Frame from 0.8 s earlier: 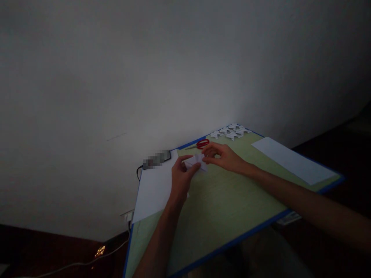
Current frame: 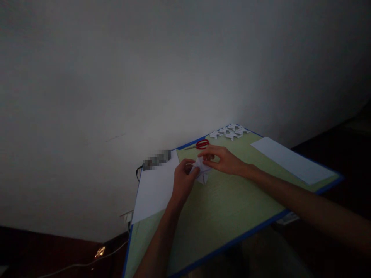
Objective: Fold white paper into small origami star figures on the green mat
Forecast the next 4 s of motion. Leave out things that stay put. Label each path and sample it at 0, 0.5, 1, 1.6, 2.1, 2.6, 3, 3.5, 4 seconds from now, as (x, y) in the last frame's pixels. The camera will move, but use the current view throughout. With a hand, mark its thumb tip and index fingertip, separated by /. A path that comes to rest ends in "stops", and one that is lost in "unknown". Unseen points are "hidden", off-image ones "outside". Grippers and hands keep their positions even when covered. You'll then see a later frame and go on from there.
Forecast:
left hand: (200, 168)/(197, 164) (201, 167)/(200, 164) (205, 167)/(201, 163) stops

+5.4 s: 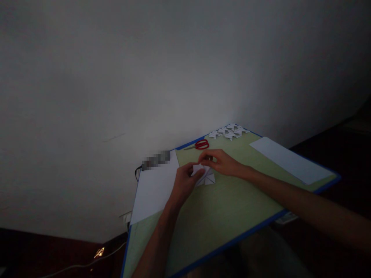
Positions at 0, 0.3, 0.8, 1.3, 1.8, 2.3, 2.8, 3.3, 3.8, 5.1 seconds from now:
partly folded white paper origami star: (203, 175) (203, 175) (203, 172) (202, 173) (202, 172) (199, 170) (201, 172) (201, 173) (202, 172) (199, 168)
left hand: (206, 170)/(203, 164) (206, 170)/(203, 165) (204, 168)/(202, 162) (203, 171)/(201, 162) (203, 166)/(202, 168) (199, 164)/(199, 163) (203, 166)/(202, 167) (204, 168)/(201, 167) (206, 169)/(197, 159) (201, 165)/(201, 164)

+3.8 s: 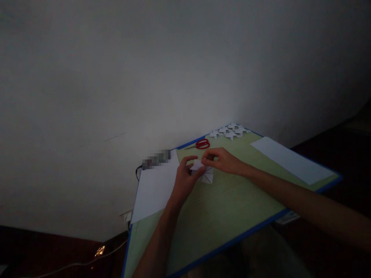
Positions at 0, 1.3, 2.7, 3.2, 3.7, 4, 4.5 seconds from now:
partly folded white paper origami star: (202, 171) (199, 167) (205, 170) (204, 169) (197, 161) (196, 164) (193, 164)
left hand: (206, 168)/(198, 159) (202, 165)/(202, 163) (201, 164)/(200, 164) (199, 163)/(198, 164) (190, 161)/(185, 157) (199, 161)/(196, 162) (195, 163)/(192, 162)
right hand: (202, 162)/(204, 164) (200, 162)/(199, 161) (201, 165)/(205, 166) (202, 167)/(201, 163) (202, 161)/(200, 150) (201, 161)/(198, 154) (203, 164)/(197, 158)

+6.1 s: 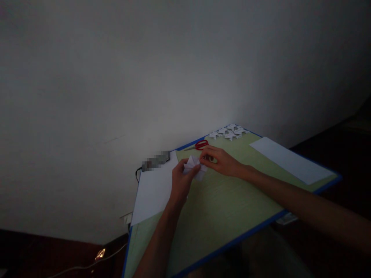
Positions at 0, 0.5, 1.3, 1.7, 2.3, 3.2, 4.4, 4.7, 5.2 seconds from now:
left hand: (200, 166)/(196, 163) (201, 166)/(197, 164) (166, 166)/(165, 159) (161, 166)/(161, 159) (186, 157)/(183, 154) (199, 168)/(196, 166) (200, 167)/(197, 164) (200, 167)/(196, 165) (201, 168)/(197, 167)

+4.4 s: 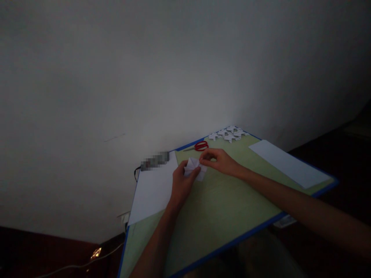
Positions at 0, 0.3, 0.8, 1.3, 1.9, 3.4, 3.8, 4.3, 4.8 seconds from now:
right hand: (199, 162)/(201, 162) (199, 164)/(200, 162) (198, 166)/(200, 165) (199, 167)/(200, 165) (199, 168)/(200, 167) (205, 169)/(201, 170) (206, 167)/(200, 170) (201, 166)/(202, 169) (201, 164)/(203, 167)

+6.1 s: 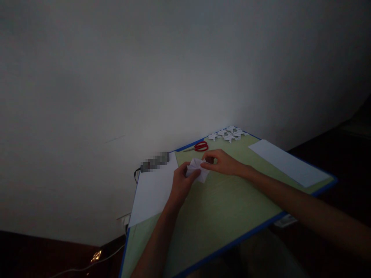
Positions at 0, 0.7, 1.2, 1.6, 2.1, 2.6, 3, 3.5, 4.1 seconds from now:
right hand: (201, 165)/(204, 166) (202, 168)/(203, 167) (204, 173)/(206, 172) (206, 170)/(203, 170) (208, 160)/(199, 157) (203, 165)/(205, 168) (205, 167)/(201, 169) (202, 165)/(199, 166) (201, 166)/(200, 164)

